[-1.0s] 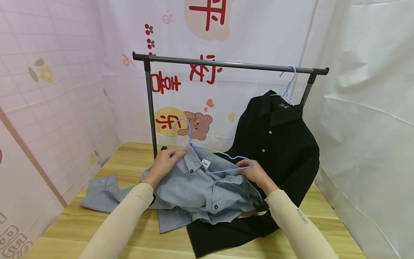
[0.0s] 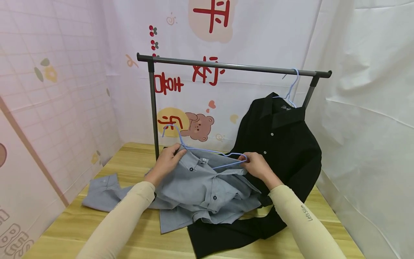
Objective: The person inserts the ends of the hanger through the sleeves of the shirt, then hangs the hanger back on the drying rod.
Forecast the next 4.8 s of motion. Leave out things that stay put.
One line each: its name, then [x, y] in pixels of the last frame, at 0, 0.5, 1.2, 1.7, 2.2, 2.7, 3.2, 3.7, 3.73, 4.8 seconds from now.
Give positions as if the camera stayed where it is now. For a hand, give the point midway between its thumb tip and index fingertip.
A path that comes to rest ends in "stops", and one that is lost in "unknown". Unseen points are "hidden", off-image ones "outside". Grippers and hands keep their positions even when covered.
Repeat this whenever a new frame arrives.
gray-blue button-up shirt: [199, 187] [199, 187] [200, 193] stops
light blue clothes hanger: [184, 147] [184, 148] [202, 154] [196, 153] [200, 160] [201, 160] [204, 160] [200, 155] [199, 155] [215, 154]
left hand: [182, 154] [180, 155] [199, 158] [194, 159] [199, 165] [202, 164] [204, 165] [200, 159] [200, 158] [191, 159]
right hand: [242, 163] [243, 160] [222, 163] [229, 158] [234, 161] [235, 170] [231, 171] [230, 164] [229, 163] [219, 159]

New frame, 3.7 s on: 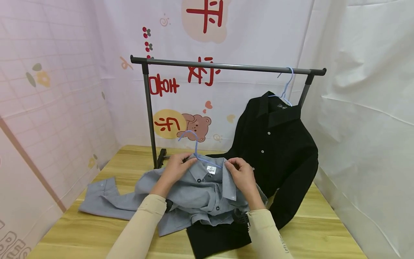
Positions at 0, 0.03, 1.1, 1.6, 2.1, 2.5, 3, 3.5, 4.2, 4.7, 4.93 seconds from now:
gray-blue button-up shirt: [202, 196] [202, 196] [201, 194] [198, 193] [195, 187] [191, 189] [196, 189] [199, 175] [196, 187] stops
light blue clothes hanger: [197, 156] [197, 156] [212, 155] [212, 153] [186, 139] [183, 138] [198, 141] [224, 121] [198, 136] [205, 140] [210, 142]
left hand: [197, 161] [197, 160] [188, 161] [180, 158] [167, 153] [164, 151] [169, 155] [142, 152] [172, 147] [177, 149] [181, 148]
right hand: [227, 164] [226, 164] [217, 160] [218, 157] [230, 157] [229, 165] [234, 162] [252, 153] [234, 152] [221, 162] [210, 156]

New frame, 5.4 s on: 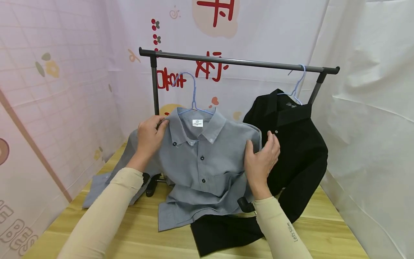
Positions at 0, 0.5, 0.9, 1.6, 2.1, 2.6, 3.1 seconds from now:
gray-blue button-up shirt: [199, 167] [194, 162] [195, 173] [196, 181] [196, 184] [195, 192] [197, 193]
light blue clothes hanger: [194, 108] [179, 101] [193, 118] [208, 135] [212, 141] [213, 152] [224, 154]
left hand: [168, 120] [154, 114] [166, 124] [179, 137] [185, 141] [186, 154] [163, 154]

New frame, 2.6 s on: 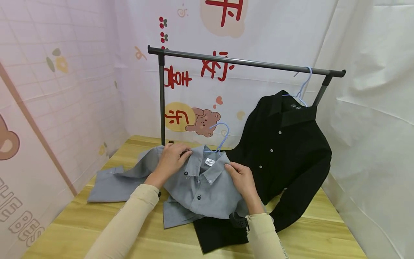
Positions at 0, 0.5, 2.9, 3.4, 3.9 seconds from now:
gray-blue button-up shirt: [199, 190] [200, 190] [215, 168] stops
light blue clothes hanger: [217, 151] [228, 153] [262, 131] stops
left hand: [191, 152] [168, 152] [132, 175] [102, 156] [165, 170]
right hand: [226, 167] [235, 168] [262, 149] [263, 146] [260, 147]

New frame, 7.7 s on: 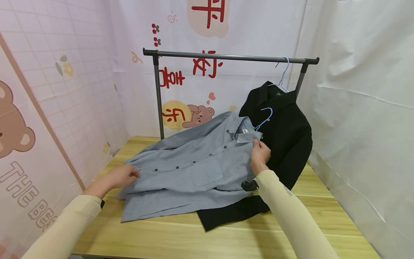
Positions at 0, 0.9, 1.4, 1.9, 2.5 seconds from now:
gray-blue button-up shirt: [195, 167] [195, 166] [197, 158] [196, 145] hidden
light blue clothes hanger: [257, 128] [254, 123] [237, 101] [223, 75] hidden
left hand: [136, 179] [156, 121] [160, 115] [160, 116] unknown
right hand: [256, 144] [255, 140] [242, 119] [232, 93] unknown

